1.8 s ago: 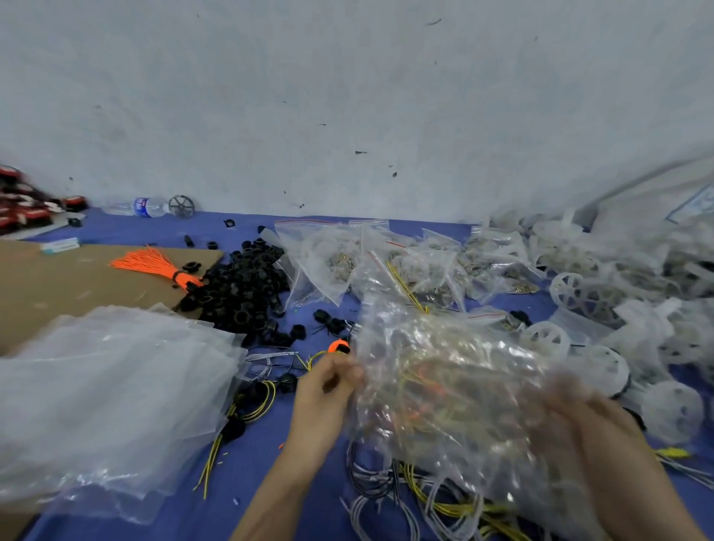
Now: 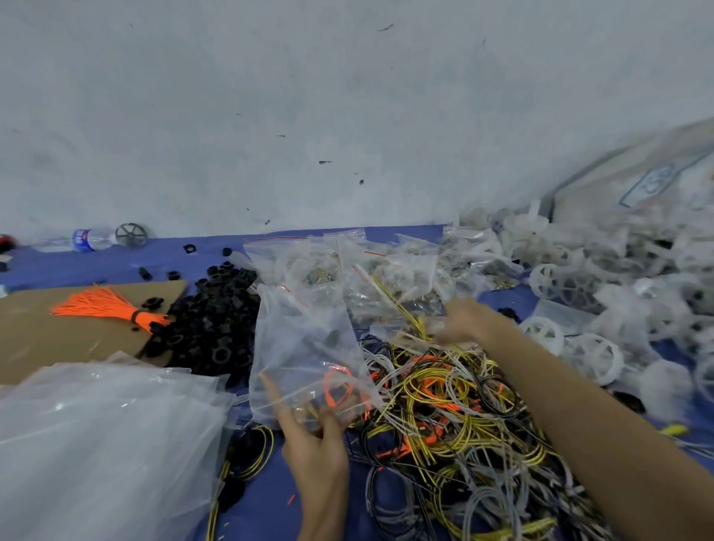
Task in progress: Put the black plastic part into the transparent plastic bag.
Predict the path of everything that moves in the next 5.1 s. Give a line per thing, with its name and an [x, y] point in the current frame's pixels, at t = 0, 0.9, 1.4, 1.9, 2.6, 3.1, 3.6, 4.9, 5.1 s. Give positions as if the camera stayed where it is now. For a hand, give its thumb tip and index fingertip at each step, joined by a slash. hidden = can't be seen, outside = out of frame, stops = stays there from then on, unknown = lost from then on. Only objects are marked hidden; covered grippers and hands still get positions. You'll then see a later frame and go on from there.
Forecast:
transparent plastic bag: [309, 355] [317, 345] [321, 340] [310, 363] [321, 368] [316, 368] [315, 364] [304, 353] [301, 352]
small zip bag of metal hardware: [415, 332] [354, 317] [311, 307] [308, 358] [318, 361] hidden hidden hidden hidden
white plastic wheel part: [541, 338] [541, 338] [541, 338] [541, 338] [547, 336] [396, 411] [367, 401] [338, 391] [329, 400]

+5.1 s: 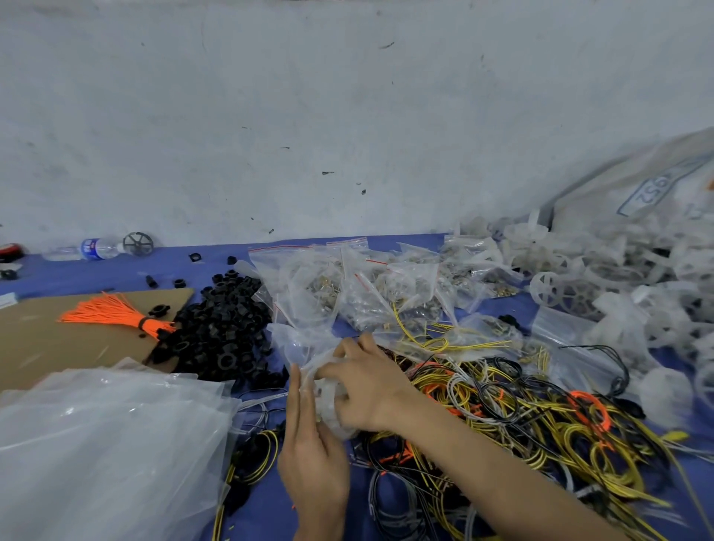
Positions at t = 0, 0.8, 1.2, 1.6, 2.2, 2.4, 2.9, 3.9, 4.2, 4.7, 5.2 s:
transparent plastic bag: [306, 357] [311, 354] [319, 372] [323, 374] [326, 377] [325, 378] [325, 376] [330, 381] [329, 380] [330, 383] [314, 366]
white plastic wheel part: [332, 404] [315, 365] [323, 382] [328, 388] [335, 394] [333, 396] [328, 390] [339, 396] [340, 394] [334, 401] [326, 381]
bunch of yellow, black and grey wires: [425, 340] [425, 340] [420, 340] [527, 296] [489, 378] [487, 381] [512, 321] [517, 373] [529, 343] [509, 375] [374, 410]
left hand: [317, 420]/[315, 367] [314, 419]/[296, 367] [312, 421]/[288, 377] [316, 419]/[291, 376] [320, 426]/[295, 380] [322, 429]/[297, 385] [328, 416]/[298, 369] [328, 422]/[301, 373] [330, 421]/[298, 373] [329, 420]/[307, 375] [332, 413]/[312, 370]
right hand: [333, 393]/[314, 371] [325, 374]/[303, 364] [452, 345]/[451, 355] [513, 284]/[514, 293] [469, 404]/[499, 414] [481, 403]/[478, 383] [519, 309]/[492, 280] [497, 361]/[493, 366] [511, 348]/[499, 351] [504, 382]/[522, 388] [375, 397]/[363, 396]

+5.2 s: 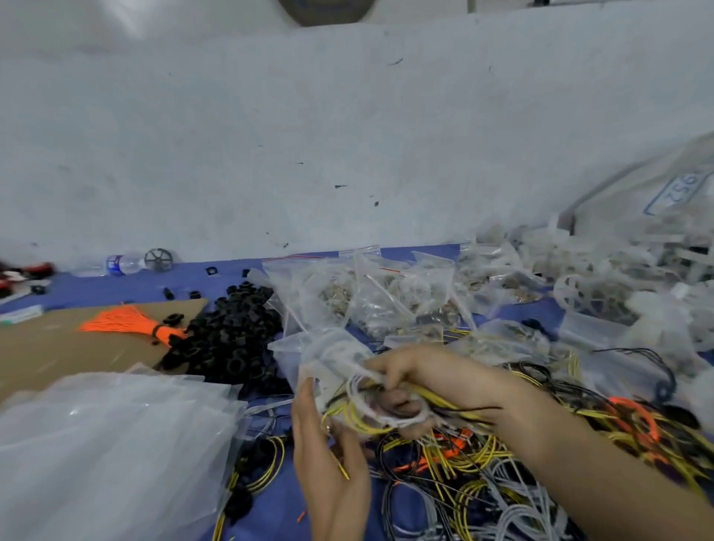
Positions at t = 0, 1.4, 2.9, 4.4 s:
transparent plastic bag: [321, 363] [298, 368] [661, 331] [707, 404]
white plastic wheel part: [332, 374] [279, 381] [627, 382] [654, 425]
bunch of yellow, black and grey wires: [385, 407] [317, 371] [579, 349] [595, 395]
left hand: [342, 416]/[319, 364] [341, 420]/[310, 354] [512, 249]/[537, 205] [584, 296]/[580, 317]
right hand: [385, 392]/[373, 389] [313, 345]/[320, 364] outside/[690, 197] [603, 288]/[611, 297]

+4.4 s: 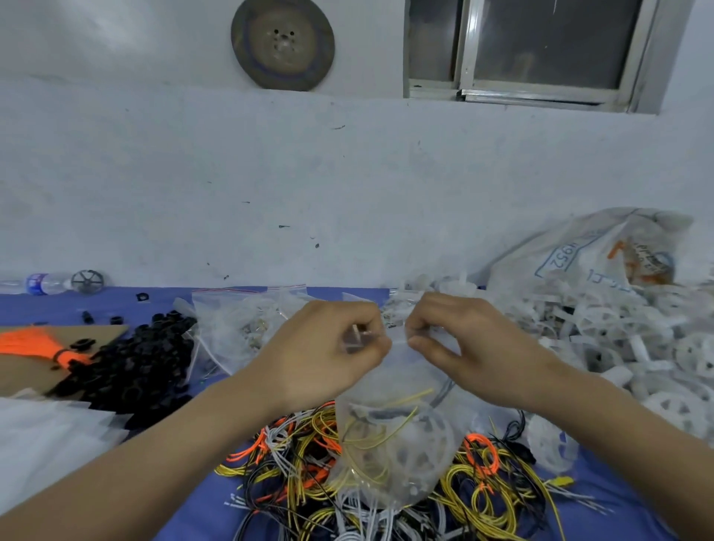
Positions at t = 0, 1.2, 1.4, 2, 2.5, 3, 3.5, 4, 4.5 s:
transparent plastic bag: [396, 422] [394, 432] [397, 428] [362, 409] [398, 426] [391, 426] [295, 251] [305, 292] [305, 292]
white plastic wheel part: [417, 446] [413, 452] [414, 451] [388, 438] [417, 454] [397, 458] hidden hidden hidden
bunch of yellow, black and grey wires: [383, 422] [378, 429] [381, 429] [346, 437] [381, 439] [388, 464] hidden hidden hidden
transparent plastic bag: hidden hidden hidden hidden hidden hidden hidden outside [30, 447]
left hand: [388, 342]/[374, 358] [420, 343]/[419, 355] [428, 343]/[415, 351] [354, 341]/[332, 351] [396, 358]/[366, 367] [420, 520]/[412, 405] [301, 294]/[271, 291] [88, 435]/[61, 403] [179, 454]/[218, 434]
right hand: [405, 336]/[410, 344] [424, 351]/[425, 351] [441, 348]/[447, 348] [533, 315]/[555, 332] [436, 356]/[438, 363] [412, 455]/[409, 403] [451, 375]/[431, 353] [317, 400]/[306, 395] [317, 426]/[302, 430]

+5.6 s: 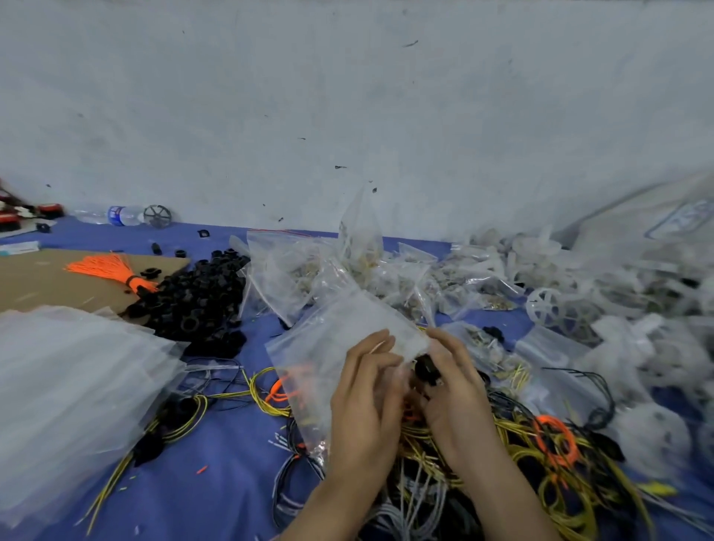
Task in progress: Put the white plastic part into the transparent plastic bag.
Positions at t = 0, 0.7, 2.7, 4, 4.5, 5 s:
transparent plastic bag: [340, 363] [397, 356] [443, 406] [372, 337] [394, 331] [396, 324]
small black plastic part: [426, 369] hidden hidden [420, 373] [425, 356] [417, 346]
left hand: [398, 366]/[407, 359] [298, 312]/[296, 305] [330, 326]/[329, 288] [392, 378]/[401, 342] [419, 397]/[425, 346] [376, 377]/[395, 355]
right hand: [426, 345]/[417, 331] [440, 357]/[430, 333] [474, 358]/[456, 351] [414, 373]/[391, 362] [418, 356]/[407, 343] [416, 354]/[411, 318]

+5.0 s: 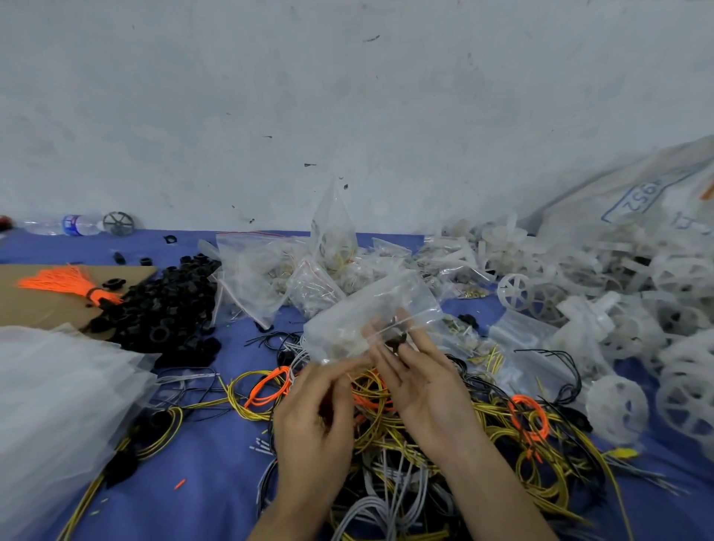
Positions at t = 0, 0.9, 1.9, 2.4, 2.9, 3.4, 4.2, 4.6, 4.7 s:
transparent plastic bag: [371, 318] [386, 334] [359, 326] [373, 328] [385, 330] [373, 354] [382, 356] stops
small black plastic part: [394, 338] hidden [338, 349] hidden hidden hidden hidden hidden hidden
small zip bag of metal hardware with red strip: [455, 332] [455, 332] [468, 310] [430, 341] [379, 382] [367, 366] [377, 366] stops
left hand: [354, 372]/[371, 349] [356, 385]/[368, 378] [342, 365]/[330, 305] unknown
right hand: [392, 346]/[386, 311] [354, 393]/[341, 402] [509, 289]/[495, 292] unknown

